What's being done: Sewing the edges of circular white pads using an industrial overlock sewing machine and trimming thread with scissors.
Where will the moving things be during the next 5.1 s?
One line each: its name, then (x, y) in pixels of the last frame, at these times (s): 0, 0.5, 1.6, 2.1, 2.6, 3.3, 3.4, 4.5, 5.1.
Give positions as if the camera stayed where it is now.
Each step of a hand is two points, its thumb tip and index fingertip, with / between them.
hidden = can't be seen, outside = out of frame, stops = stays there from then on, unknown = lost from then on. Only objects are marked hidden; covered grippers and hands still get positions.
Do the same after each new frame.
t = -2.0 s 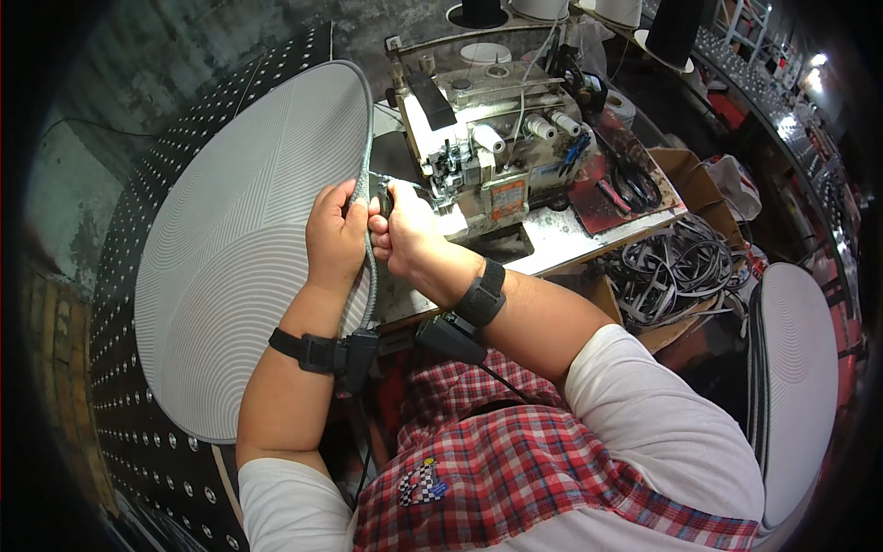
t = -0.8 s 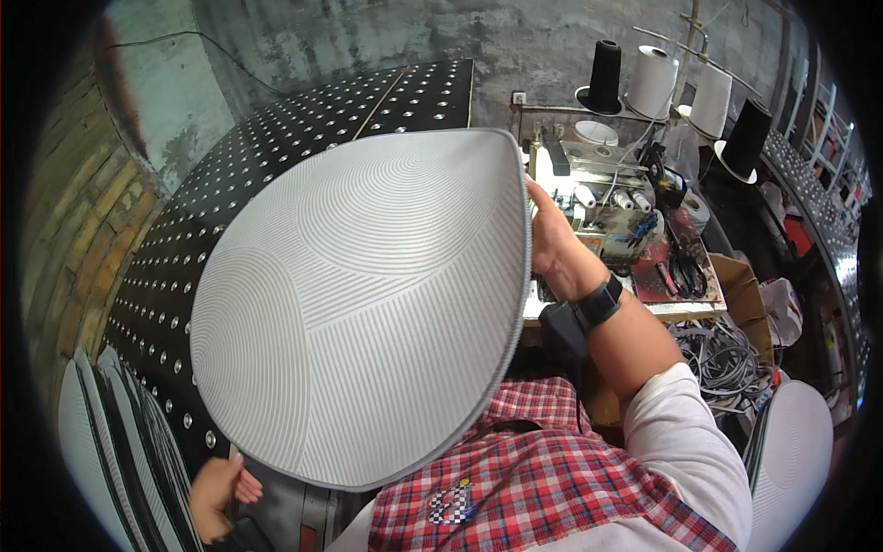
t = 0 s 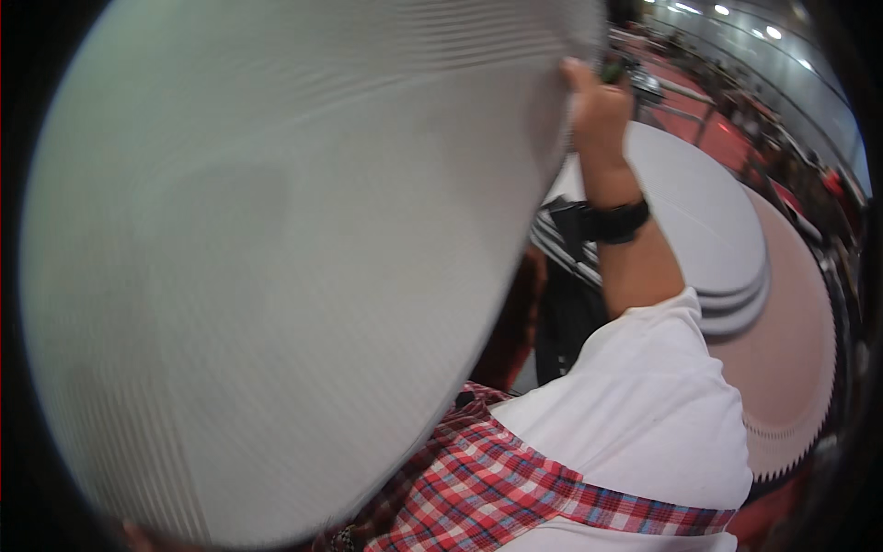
round white ribbed pad: (276, 235) (642, 192) hidden (504, 195) stops
round white ribbed pad: hidden hidden hidden (167, 532) (195, 484) (198, 462) (198, 461) (209, 464) (211, 468)
small dark thread snips: (610, 72) (753, 253) (320, 333) (281, 364) (242, 397) (267, 366) (268, 365) (282, 328) (264, 319)
long grey fabric trim strip: hidden hidden hidden hidden hidden hidden hidden (263, 346) (246, 320)
left hand: (139, 518)/(111, 499) (248, 343)/(253, 307) unknown
right hand: (574, 78)/(573, 77) (740, 260)/(754, 258) (320, 344)/(326, 329) (243, 381)/(251, 394) (237, 415)/(240, 415) (256, 379)/(266, 384) (258, 380)/(267, 384) (268, 338)/(279, 345) (254, 331)/(261, 335)

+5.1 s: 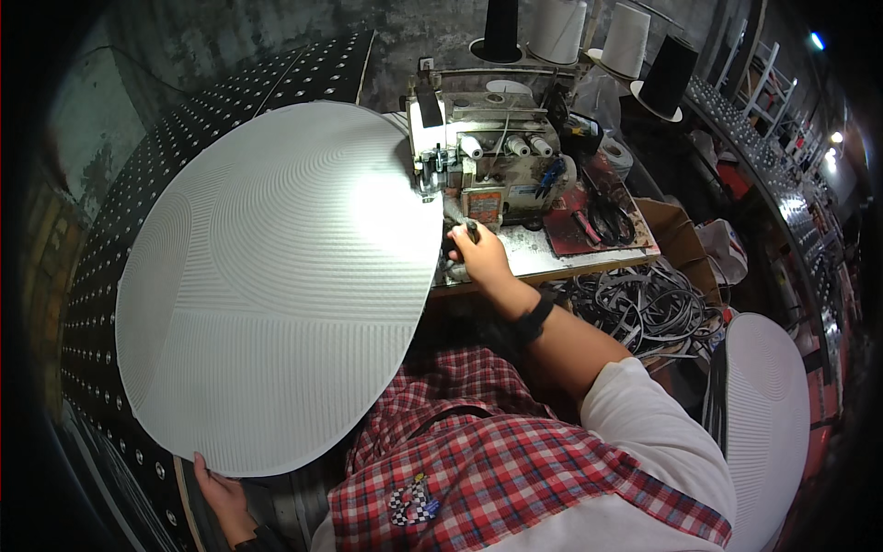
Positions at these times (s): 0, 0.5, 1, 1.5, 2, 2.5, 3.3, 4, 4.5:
small dark thread snips: (472, 230) (493, 343) (486, 373) hidden hidden hidden (576, 316) (564, 313) hidden
long grey fabric trim strip: (454, 214) (463, 274) (461, 305) (434, 349) (419, 333) (473, 275) (545, 299) (510, 315) (473, 332)
right hand: (454, 232)/(453, 238) (491, 347)/(484, 323) (491, 382)/(480, 367) (511, 364)/(504, 360) (446, 294)/(444, 284) (464, 333)/(464, 327) (570, 330)/(571, 311) (570, 323)/(568, 310) (461, 294)/(456, 285)

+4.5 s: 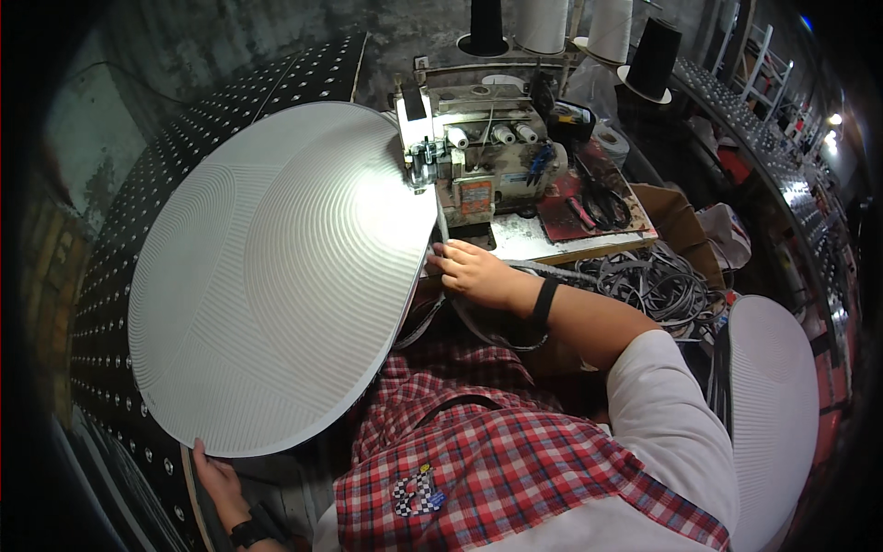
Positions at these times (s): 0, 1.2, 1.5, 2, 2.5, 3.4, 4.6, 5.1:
round white ribbed pad: (279, 273) (278, 274) (282, 279) (282, 267) (278, 265) (279, 264) (263, 202) (250, 195)
small dark thread snips: hidden (480, 360) (479, 331) hidden hidden (414, 276) hidden hidden
long grey fabric trim strip: (469, 320) (496, 334) (461, 343) (458, 350) (428, 374) (419, 360) (491, 259) (652, 294)
left hand: (196, 441)/(201, 428) (205, 437)/(212, 425) (251, 455)/(251, 430) (224, 427)/(229, 417) (276, 414)/(276, 399) (367, 332)/(379, 328) (260, 262)/(278, 266) (345, 204)/(352, 188)
right hand: (455, 283)/(450, 275) (480, 369)/(471, 355) (491, 333)/(481, 327) (448, 293)/(441, 285) (459, 370)/(447, 367) (388, 286)/(391, 284) (521, 228)/(525, 205) (670, 287)/(671, 287)

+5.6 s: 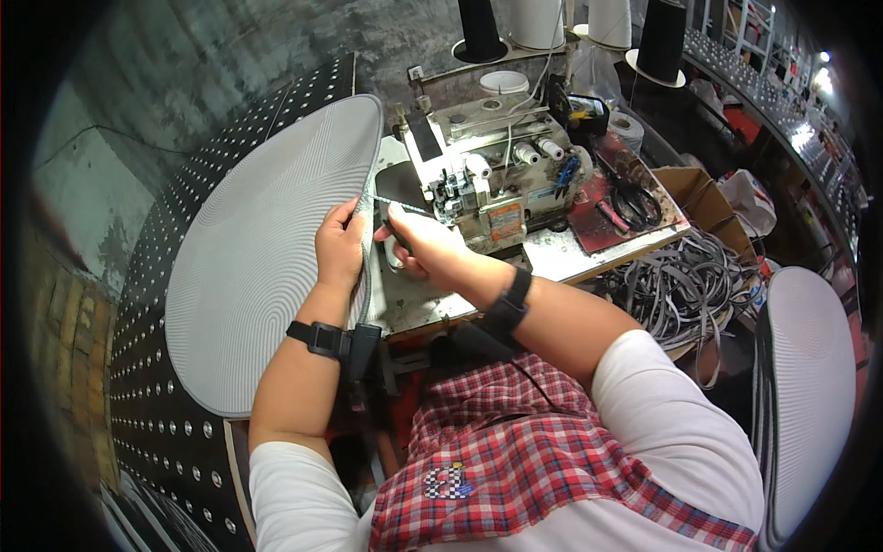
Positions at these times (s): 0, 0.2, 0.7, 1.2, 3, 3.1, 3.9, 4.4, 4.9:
round white ribbed pad: (269, 255) (268, 253) (269, 255) (258, 259) (824, 347) (812, 386) (815, 400) stops
small dark thread snips: (385, 214) (381, 219) (382, 218) (355, 191) hidden hidden (713, 470) (539, 344) (481, 342)
left hand: (362, 214)/(365, 202) (362, 219)/(364, 206) (366, 219)/(368, 203) (344, 214)/(347, 198) (744, 336)/(755, 296) (731, 359)/(745, 332) unknown
right hand: (396, 207)/(381, 239) (386, 199)/(376, 233) (393, 207)/(380, 230) (362, 197)/(370, 202) unknown

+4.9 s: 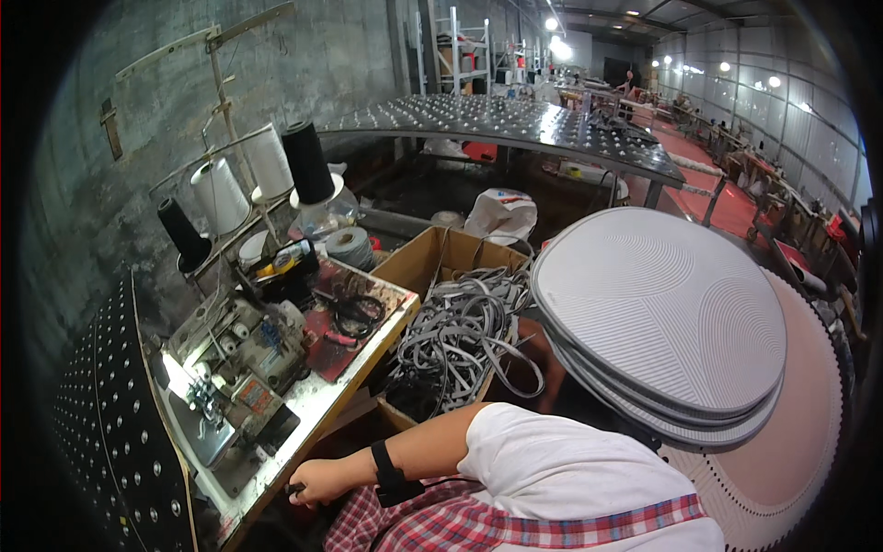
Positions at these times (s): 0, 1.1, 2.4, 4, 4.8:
small dark thread snips: (294, 489) (247, 432) (171, 412) (281, 424) (360, 479)
long grey fabric trim strip: hidden hidden (157, 477) (251, 414) (290, 445)
right hand: (295, 501)/(310, 503) (233, 442)/(233, 449) outside/(165, 462) (288, 423)/(285, 416) (367, 481)/(359, 472)

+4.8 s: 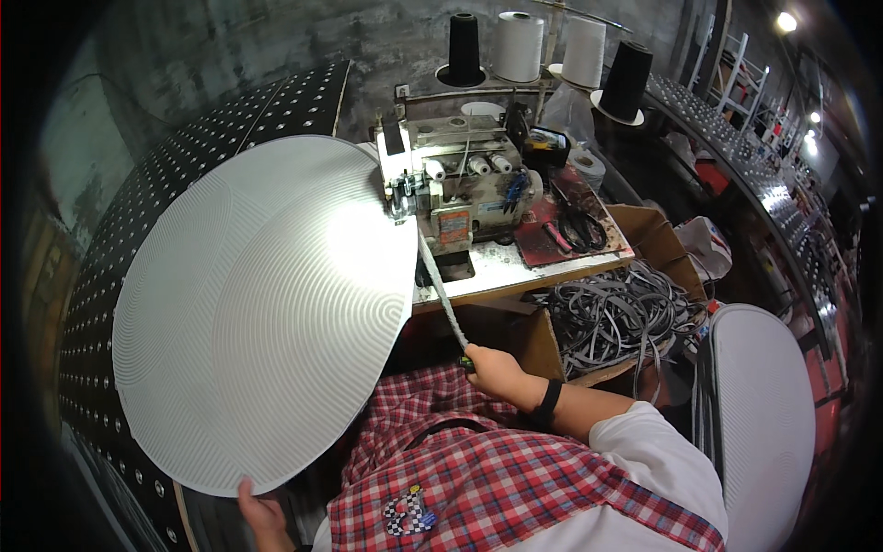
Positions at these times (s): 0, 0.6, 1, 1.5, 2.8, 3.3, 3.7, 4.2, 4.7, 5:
small dark thread snips: (468, 363) (472, 392) (476, 376) (458, 301) (472, 391) hidden hidden hidden (630, 264) (620, 293)
long grey fabric trim strip: (443, 293) (451, 310) (469, 300) (447, 347) (438, 353) (456, 349) (440, 322) (580, 252) (597, 282) (592, 303)
left hand: (233, 478)/(235, 462) (236, 479)/(241, 463) (234, 474)/(237, 458) (244, 474)/(247, 456) (225, 471)/(227, 456) (224, 469)/(229, 456) (209, 466)/(216, 453) (199, 462)/(205, 452) (204, 454)/(210, 441) (224, 454)/(229, 442)
right hand: (472, 369)/(471, 357) (477, 401)/(474, 386) (488, 388)/(481, 373) (467, 299)/(464, 292) (486, 401)/(477, 389) (465, 323)/(459, 315) (468, 288)/(463, 278) (603, 224)/(600, 223) (630, 273)/(631, 258) (616, 297)/(622, 289)

